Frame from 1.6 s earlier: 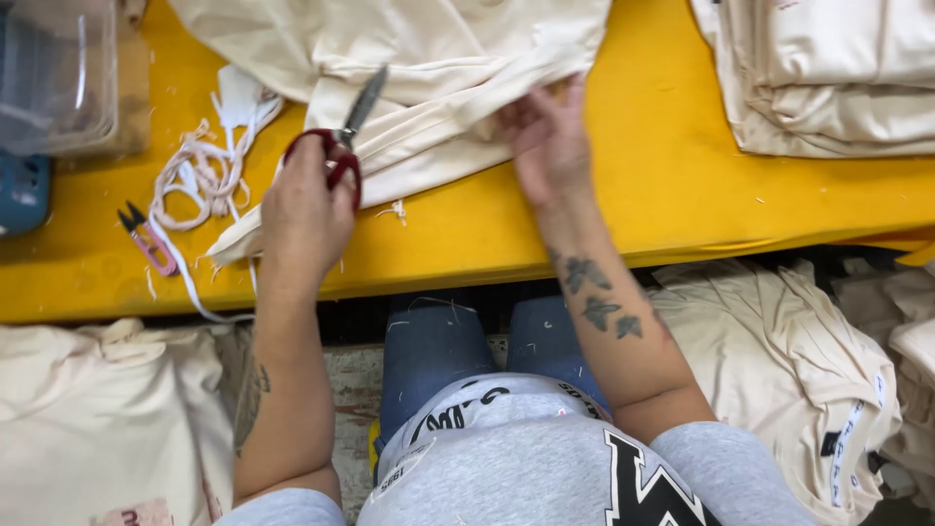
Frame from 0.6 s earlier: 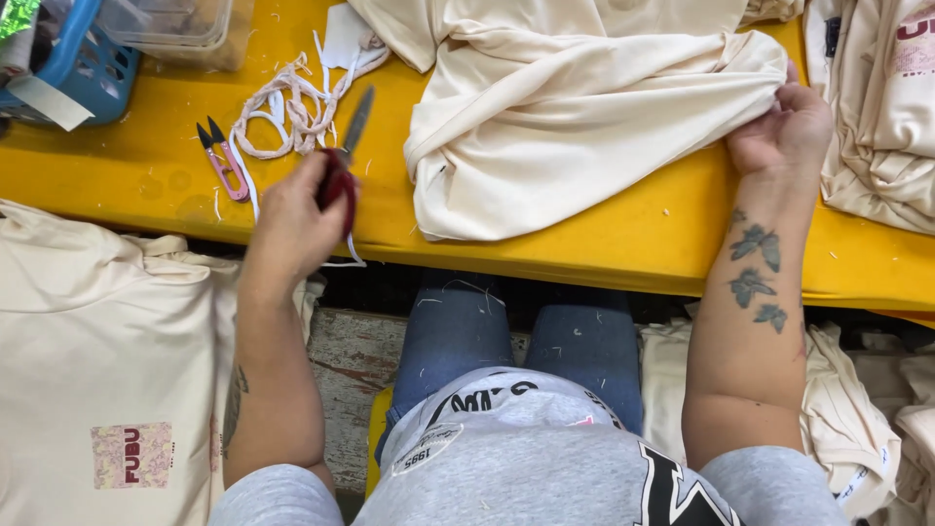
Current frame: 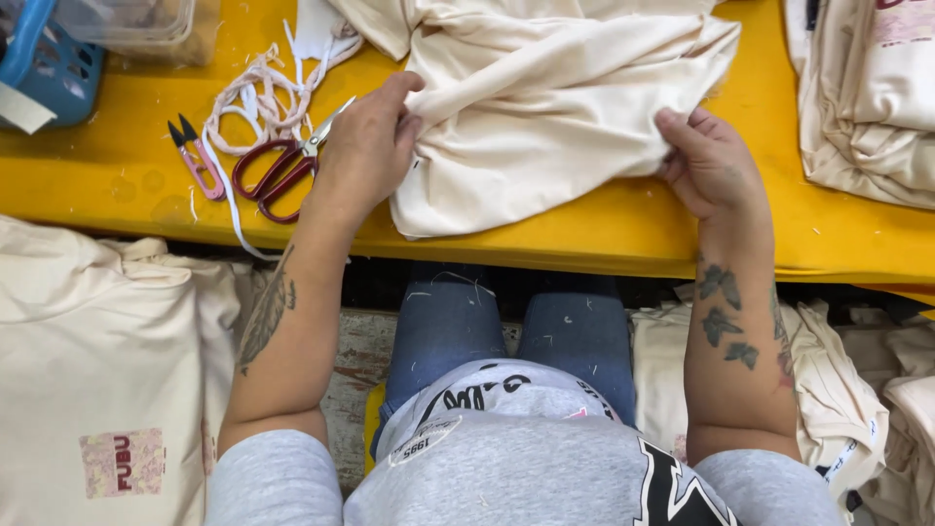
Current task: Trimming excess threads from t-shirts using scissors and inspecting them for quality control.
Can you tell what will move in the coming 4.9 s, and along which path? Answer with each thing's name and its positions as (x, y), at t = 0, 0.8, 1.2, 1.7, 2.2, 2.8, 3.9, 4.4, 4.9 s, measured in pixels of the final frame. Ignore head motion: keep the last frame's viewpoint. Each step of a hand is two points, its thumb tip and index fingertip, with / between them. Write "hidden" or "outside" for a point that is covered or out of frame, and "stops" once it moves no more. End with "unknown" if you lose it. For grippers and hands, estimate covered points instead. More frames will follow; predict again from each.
red-handled scissors: (299, 153) (299, 153) (299, 153) (299, 153) (305, 146) (270, 118) (474, 213) (467, 220) (470, 223)
cream t-shirt: (548, 95) (559, 88) (558, 85) (531, 62) (539, 80) (551, 82) (577, 87) stops
left hand: (414, 121)/(420, 90) (487, 217)/(482, 194) (456, 219)/(450, 212) (436, 198)/(437, 189) (306, 162)/(288, 133) (275, 152)/(243, 123) (438, 251)/(460, 192) (430, 251)/(455, 195) (434, 256)/(454, 201)
right hand: (662, 115)/(656, 118) (671, 115)/(660, 95) (602, 155)/(627, 109) (614, 76)/(637, 44) (562, 154)/(619, 88) (557, 162)/(566, 131) (527, 210)/(537, 190) (522, 222)/(532, 199) (521, 224)/(530, 201)

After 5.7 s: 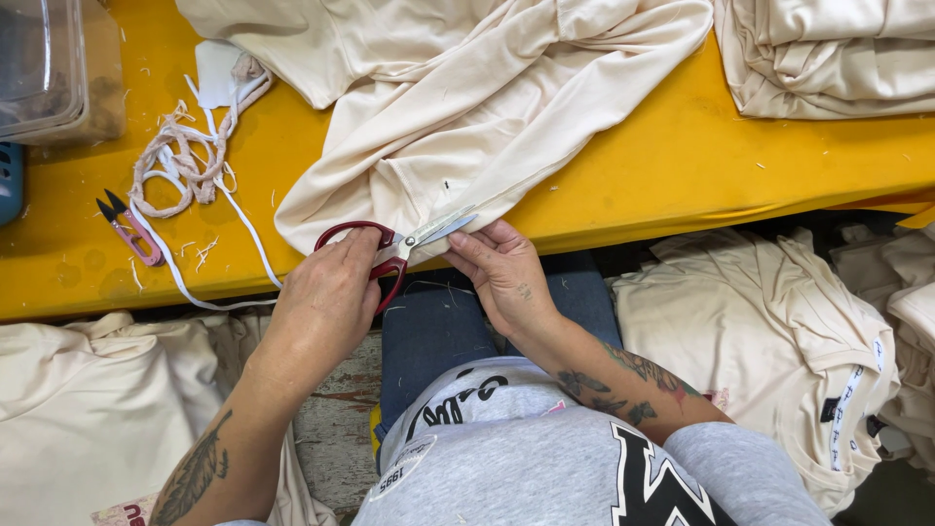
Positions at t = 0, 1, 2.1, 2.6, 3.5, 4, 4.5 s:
red-handled scissors: (403, 244) (406, 234) (425, 232) (425, 233) (439, 228) (437, 227) (455, 221)
left hand: (365, 282)/(376, 235) (375, 277)/(381, 219) (388, 269)/(400, 226) (391, 271)/(401, 222) (401, 265)/(417, 219) (402, 261)/(415, 213) (419, 255)/(432, 203)
right hand: (449, 239)/(454, 217) (486, 212)/(489, 193) (476, 222)/(481, 203) (512, 202)/(515, 184) (498, 216)/(502, 198) (524, 198)/(527, 181) (517, 207)/(522, 191)

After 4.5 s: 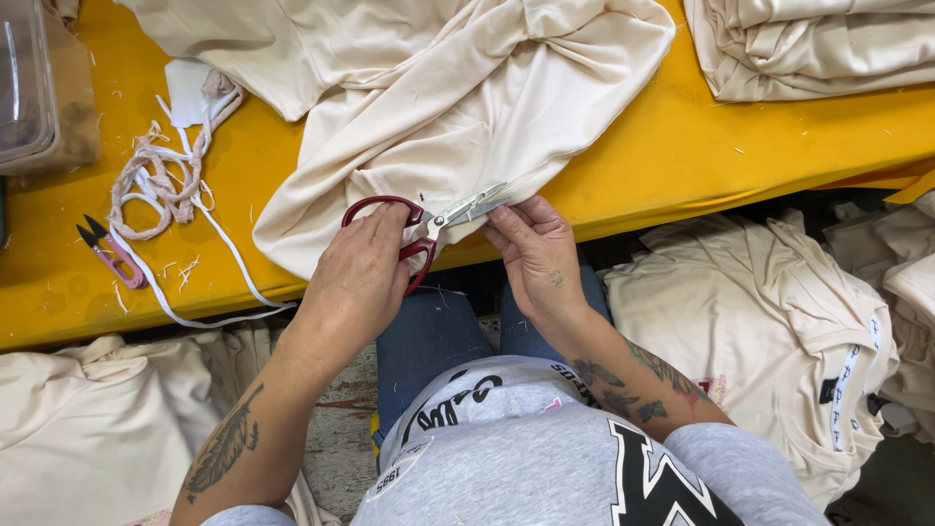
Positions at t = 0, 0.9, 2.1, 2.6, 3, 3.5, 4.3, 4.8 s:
red-handled scissors: (431, 225) (334, 188) (183, 218) stops
cream t-shirt: (446, 108) (446, 106) (414, 111) (394, 117) (410, 121) (422, 112) (436, 61) (390, 86)
left hand: (398, 261)/(408, 208) (324, 248)/(309, 191) (203, 262)/(212, 262) (209, 263)/(218, 265) (213, 246)/(201, 265) (230, 252)/(223, 234) (309, 88)/(319, 80) outside
right hand: (493, 208)/(497, 190) (487, 204)/(493, 182) (633, 24)/(618, 20) (625, 71)/(613, 70) (557, 105)/(534, 99) (566, 144)/(571, 129) (333, 90)/(362, 94) (388, 89)/(374, 67)

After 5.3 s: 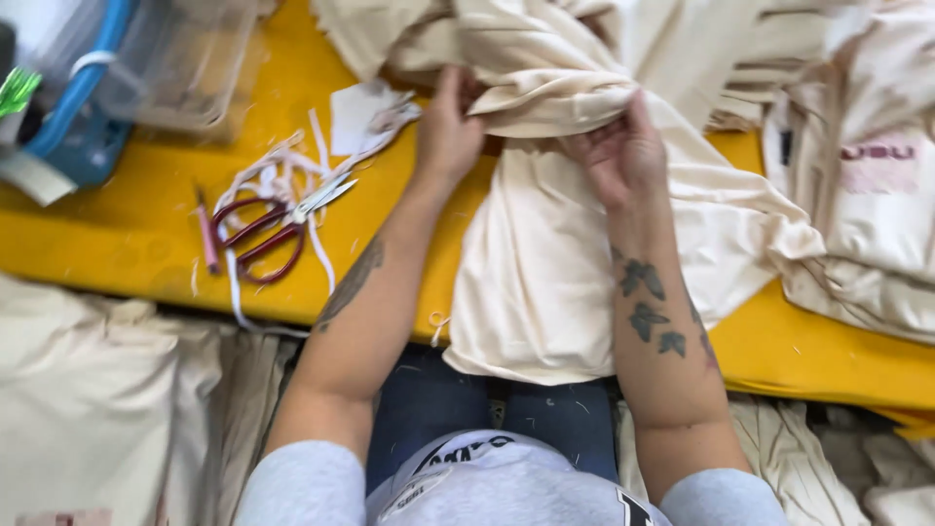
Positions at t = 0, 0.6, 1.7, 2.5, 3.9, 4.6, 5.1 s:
red-handled scissors: (289, 219) (289, 219) (294, 208) (466, 138) (471, 149) (456, 132) (435, 107)
cream t-shirt: (592, 183) (622, 188) (614, 199) (629, 197) (629, 201) (635, 195) (615, 190)
left hand: (482, 112)/(478, 86) (476, 81)/(468, 67) (282, 236)/(261, 209) (438, 181)/(452, 121) (450, 194)/(459, 146) (459, 170)/(448, 136) (455, 132)/(441, 117)
right hand: (635, 87)/(612, 86) (652, 85)/(621, 70) (551, 112)/(588, 76) (537, 119)/(568, 70) (543, 114)/(565, 74) (539, 120)/(575, 77) (547, 256)/(547, 259)

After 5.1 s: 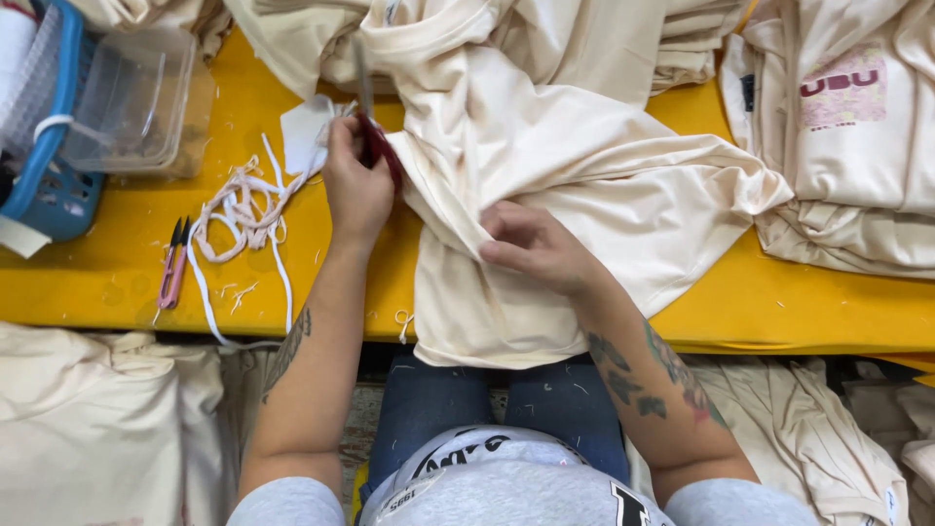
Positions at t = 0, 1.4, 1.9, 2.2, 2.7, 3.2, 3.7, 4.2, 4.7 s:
red-handled scissors: (367, 120) (369, 147) (461, 264) (570, 346) (518, 245) (453, 199) (446, 220) (467, 220) (442, 196)
cream t-shirt: (548, 175) (531, 193) (559, 200) (561, 201) (573, 207) (563, 211) (570, 211) (577, 213) (569, 204)
left hand: (388, 141)/(370, 129) (419, 190)/(409, 162) (481, 279)/(459, 252) (540, 333)/(555, 329) (559, 267)/(520, 237) (470, 225)/(445, 203) (442, 250)/(441, 211) (466, 246)/(461, 216) (455, 225)/(438, 202)
right hand: (480, 253)/(482, 255) (439, 213)/(455, 178) (672, 173)/(647, 160) (612, 195)/(599, 170) (597, 121)/(582, 144) (596, 157)/(588, 120) (535, 236)/(561, 217) (530, 196)/(522, 190) (543, 183)/(585, 135)

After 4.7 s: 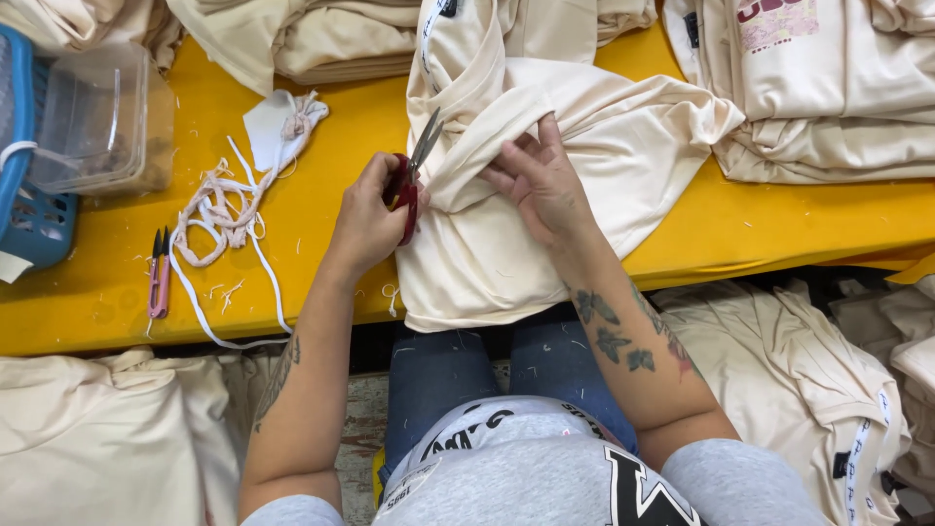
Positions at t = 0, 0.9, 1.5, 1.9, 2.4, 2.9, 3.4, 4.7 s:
red-handled scissors: (411, 171) (416, 220) (414, 211) (421, 176) (417, 215) (425, 210) stops
left hand: (427, 197)/(407, 178) (408, 252)/(399, 214) (423, 244)/(407, 209) (417, 206)/(413, 177) (411, 251)/(400, 208) (417, 244)/(404, 205) (420, 241)/(406, 202) (411, 240)/(404, 202)
right hand: (505, 144)/(540, 93) (485, 172)/(530, 140) (477, 169)/(489, 160) (500, 146)/(493, 141) (475, 169)/(472, 161) (477, 168)/(475, 161) (474, 165)/(475, 160) (479, 162)/(486, 145)

